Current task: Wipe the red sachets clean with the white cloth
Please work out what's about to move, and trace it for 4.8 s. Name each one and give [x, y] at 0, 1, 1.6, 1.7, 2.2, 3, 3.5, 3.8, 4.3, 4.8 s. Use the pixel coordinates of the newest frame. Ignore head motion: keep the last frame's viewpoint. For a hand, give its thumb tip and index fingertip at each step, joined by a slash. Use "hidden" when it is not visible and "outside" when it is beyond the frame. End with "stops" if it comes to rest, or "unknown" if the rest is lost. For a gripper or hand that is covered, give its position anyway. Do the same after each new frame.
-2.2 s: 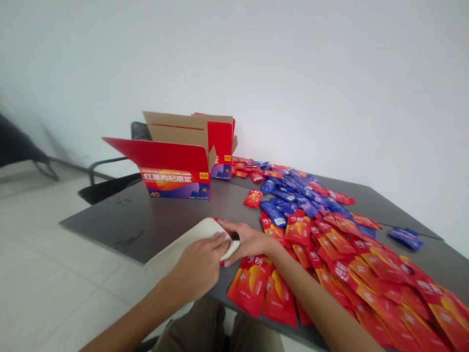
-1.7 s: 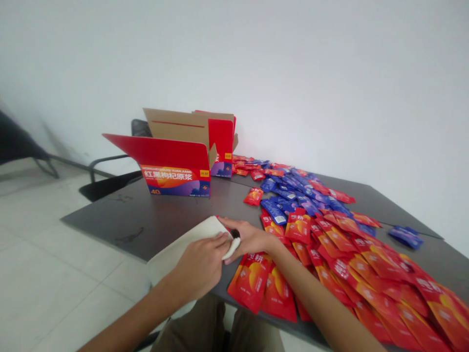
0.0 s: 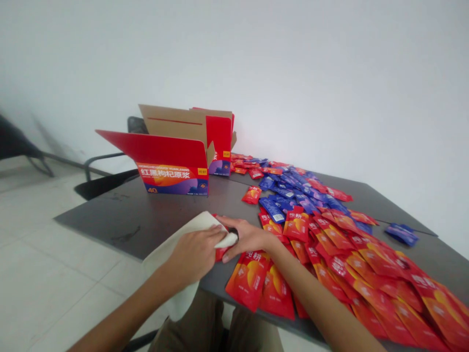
left hand: [212, 245]/[227, 234] [208, 241]/[220, 228] [213, 249]/[228, 237] [210, 241]/[223, 231] [207, 239]/[219, 228] [208, 237]/[219, 228] [209, 243]/[222, 231] [209, 239]/[220, 229] [209, 242]/[221, 230] [211, 251]/[226, 236]

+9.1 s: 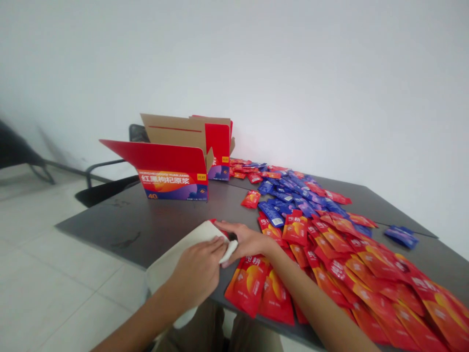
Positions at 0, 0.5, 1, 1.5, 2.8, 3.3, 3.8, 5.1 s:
white cloth: [181, 262] [179, 263] [177, 263] [180, 262] [162, 265] [162, 262] [162, 260] [172, 259]
red sachet: [222, 243] [220, 249] [219, 249] [221, 244] [215, 241] [216, 225] [226, 237] [214, 247]
left hand: [212, 255]/[227, 242] [209, 247]/[222, 236] [206, 244]/[217, 232] [211, 253]/[225, 239] [177, 242]/[191, 227] [178, 244]/[192, 228] [177, 244]/[191, 227] [209, 236]/[224, 223]
right hand: [226, 271]/[214, 223] [225, 269]/[213, 222] [224, 268]/[212, 224] [226, 270]/[214, 223] [208, 260]/[215, 218] [220, 232]/[218, 230] [224, 234]/[223, 219] [215, 268]/[203, 230]

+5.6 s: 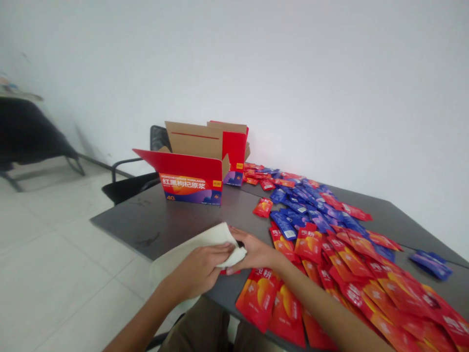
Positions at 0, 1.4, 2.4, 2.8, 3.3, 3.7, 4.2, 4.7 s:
left hand: [219, 264]/[239, 252] [213, 264]/[235, 250] [214, 252]/[231, 240] [214, 253]/[232, 242] [216, 253]/[234, 241] [212, 250]/[230, 239] [213, 252]/[230, 240] [213, 259]/[233, 246]

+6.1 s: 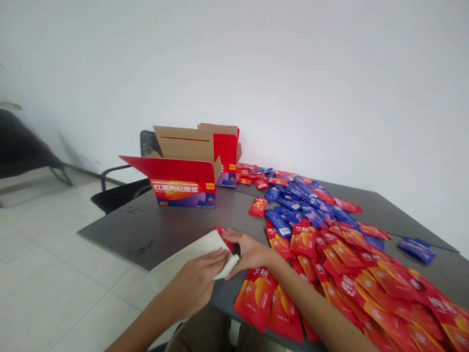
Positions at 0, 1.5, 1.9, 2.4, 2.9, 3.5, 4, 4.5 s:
left hand: [209, 270]/[232, 253] [208, 254]/[223, 240] [207, 254]/[224, 241] [208, 261]/[226, 245] [209, 270]/[232, 254] [205, 257]/[222, 241] [207, 256]/[224, 242] [208, 266]/[230, 250]

